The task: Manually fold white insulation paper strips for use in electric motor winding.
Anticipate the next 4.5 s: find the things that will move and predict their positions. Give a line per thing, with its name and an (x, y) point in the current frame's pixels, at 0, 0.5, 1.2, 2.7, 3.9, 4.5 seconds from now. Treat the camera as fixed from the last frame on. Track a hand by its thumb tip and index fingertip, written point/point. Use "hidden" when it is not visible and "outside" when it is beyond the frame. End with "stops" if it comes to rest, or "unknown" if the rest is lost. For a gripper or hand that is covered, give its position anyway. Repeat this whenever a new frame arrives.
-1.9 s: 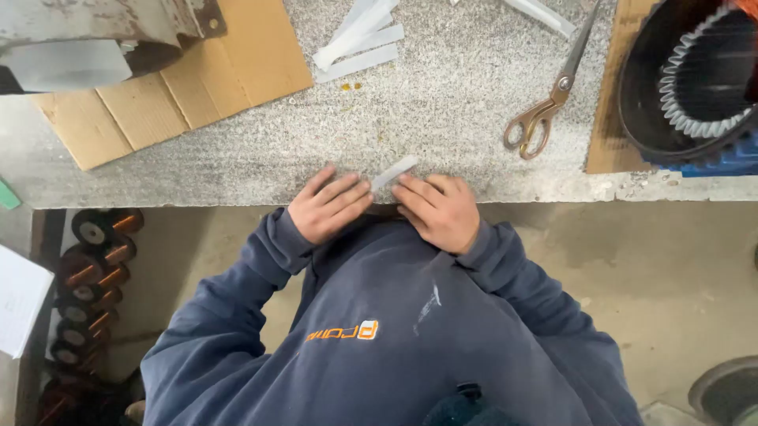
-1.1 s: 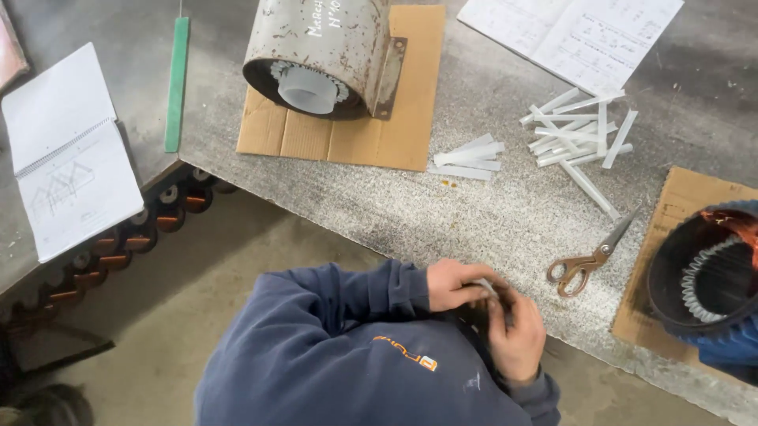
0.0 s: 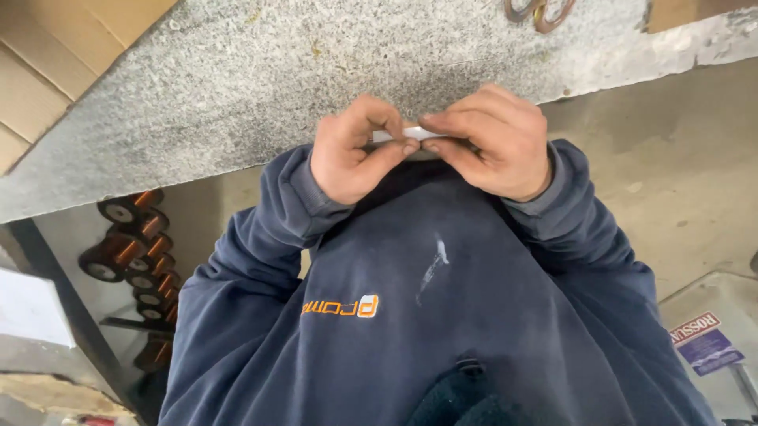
white insulation paper strip: (412, 134) (419, 130) (429, 130) (489, 130) (467, 118) (462, 120)
left hand: (406, 144)/(396, 131) (414, 133)/(411, 117) (410, 133)/(412, 124) (442, 142)/(440, 123) (461, 127)/(462, 104) (452, 124)/(459, 106)
right hand: (428, 141)/(432, 117) (436, 130)/(435, 116) (435, 135)/(437, 121) (497, 135)/(490, 117) (462, 133)/(477, 106) (459, 131)/(472, 111)

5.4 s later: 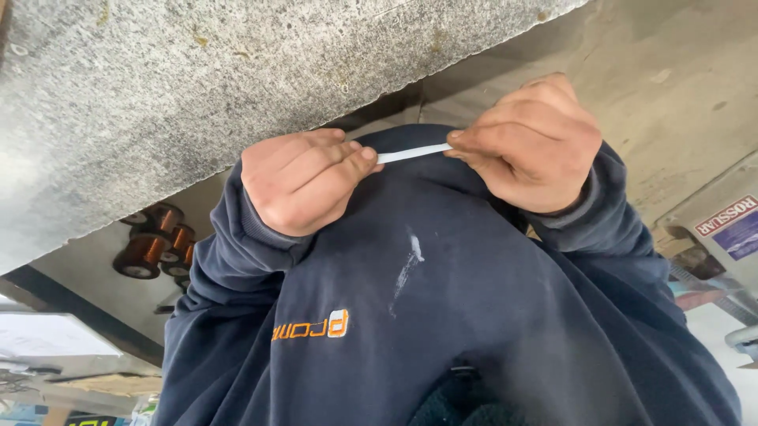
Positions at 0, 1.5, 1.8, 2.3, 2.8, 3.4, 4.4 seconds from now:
white insulation paper strip: (412, 153) (416, 145) (431, 135) (407, 122) outside outside outside
white insulation paper strip: hidden hidden hidden (51, 7) (51, 7) (99, 15) hidden
left hand: (381, 160)/(365, 154) (383, 179)/(379, 150) (381, 193)/(368, 169) (371, 194)/(362, 178) (76, 85)/outside (185, 81)/(78, 27) (360, 256)/(368, 252)
right hand: (450, 152)/(461, 137) (422, 169)/(425, 147) (430, 161)/(428, 150) (416, 171)/(399, 162) outside (395, 167)/(384, 158) (393, 202)/(385, 177)

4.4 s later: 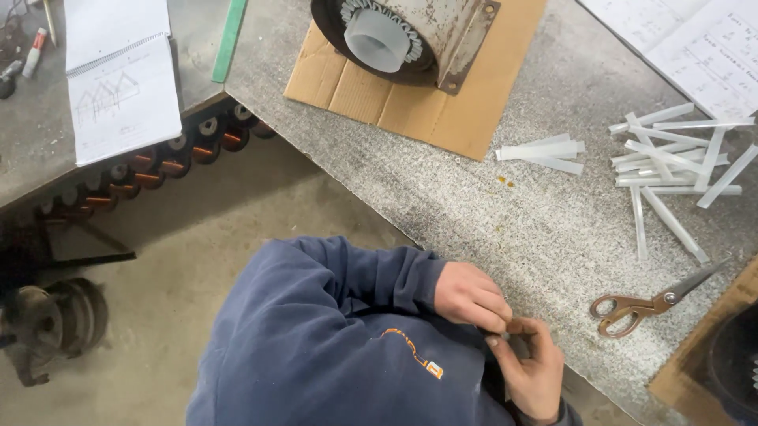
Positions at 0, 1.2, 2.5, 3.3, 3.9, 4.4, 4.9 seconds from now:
white insulation paper strip: hidden (561, 324) (563, 327) (552, 325) (486, 351) (485, 344) (485, 337)
left hand: (484, 328)/(499, 330) (534, 308)/(546, 308) (556, 320)/(565, 316) (541, 316)/(546, 313) (460, 345)/(465, 332) (447, 328)/(456, 314) (433, 310)/(442, 305)
right hand: (496, 338)/(509, 326) (554, 328)/(569, 318) (571, 335)/(583, 332) (552, 339)/(567, 337) (492, 363)/(500, 360) (500, 365)/(509, 360) (505, 362)/(511, 358)

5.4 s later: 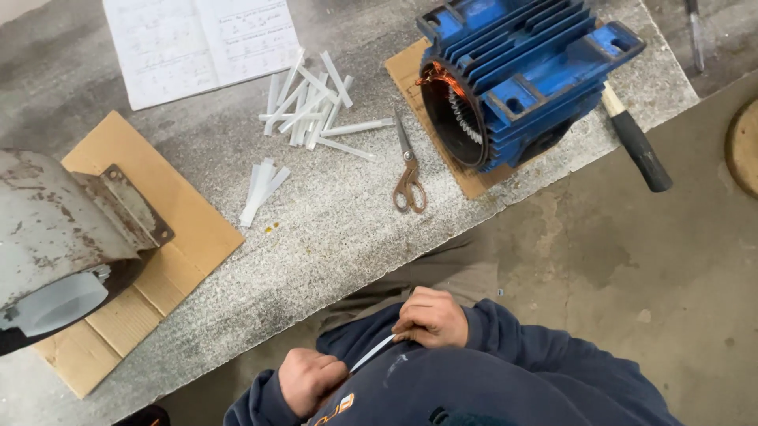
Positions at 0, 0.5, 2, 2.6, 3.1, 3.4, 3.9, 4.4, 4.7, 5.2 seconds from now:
white insulation paper strip: (372, 353) (382, 293) (370, 292) (372, 293) (373, 305) (432, 268) (393, 300) (401, 302) (401, 306) (399, 299)
left hand: (342, 393)/(337, 382) (374, 328)/(369, 330) (355, 297)/(350, 284) (348, 294)/(345, 287) (348, 299)/(340, 295) (285, 294)/(278, 294) (361, 285)/(360, 276) (372, 283)/(365, 276) (371, 299)/(365, 288) (368, 297)/(373, 276)
right hand: (396, 342)/(400, 329) (384, 282)/(382, 270) (363, 292)/(361, 279) (363, 287)/(358, 281) (374, 292)/(370, 282) (425, 266)/(425, 262) (390, 286)/(386, 278) (407, 294)/(407, 279) (415, 302)/(421, 286) (402, 295)/(397, 281)

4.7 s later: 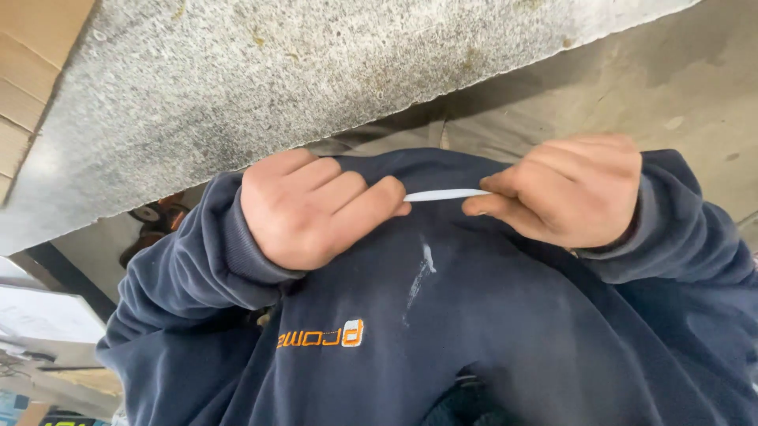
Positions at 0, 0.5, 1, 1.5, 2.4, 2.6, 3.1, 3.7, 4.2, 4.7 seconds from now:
white insulation paper strip: (443, 194) (446, 176) (446, 155) (450, 158) outside outside stops
white insulation paper strip: hidden hidden hidden hidden hidden hidden outside (336, 64) (343, 90) (319, 109)
left hand: (400, 205)/(393, 184) (396, 205)/(422, 182) (380, 218)/(391, 186) (387, 263)/(415, 246) outside outside outside (305, 45)/(312, 14) (302, 110)/(319, 72) (305, 132)/(303, 78)
right hand: (478, 210)/(501, 183) (462, 204)/(466, 185) (467, 191)/(465, 184) (455, 225)/(462, 232) outside (416, 26)/outside (384, 25)/outside (397, 134)/(352, 108) (400, 118)/(392, 80) (348, 125)/(331, 97)

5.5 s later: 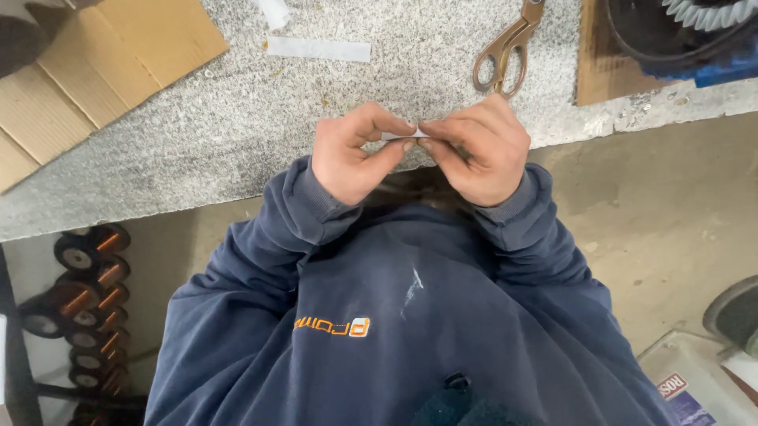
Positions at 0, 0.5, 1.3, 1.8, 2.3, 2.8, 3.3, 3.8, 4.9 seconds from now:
white insulation paper strip: (417, 135) (414, 144) (401, 136) (399, 152) (398, 190) (391, 195) (395, 177) (373, 189) (439, 153)
left hand: (405, 143)/(404, 129) (396, 151)/(401, 142) (390, 139)/(388, 124) (380, 150)/(383, 137) (373, 193)/(360, 183) (346, 195)/(335, 188) (361, 202)/(346, 193) (361, 198)/(345, 187) (436, 159)/(447, 131)
right hand: (427, 138)/(430, 123) (421, 147)/(424, 132) (421, 140)/(423, 131) (419, 161)/(418, 148) (413, 196)/(412, 183) (422, 200)/(421, 186) (428, 170)/(438, 152) (380, 181)/(383, 171) (442, 171)/(445, 153)

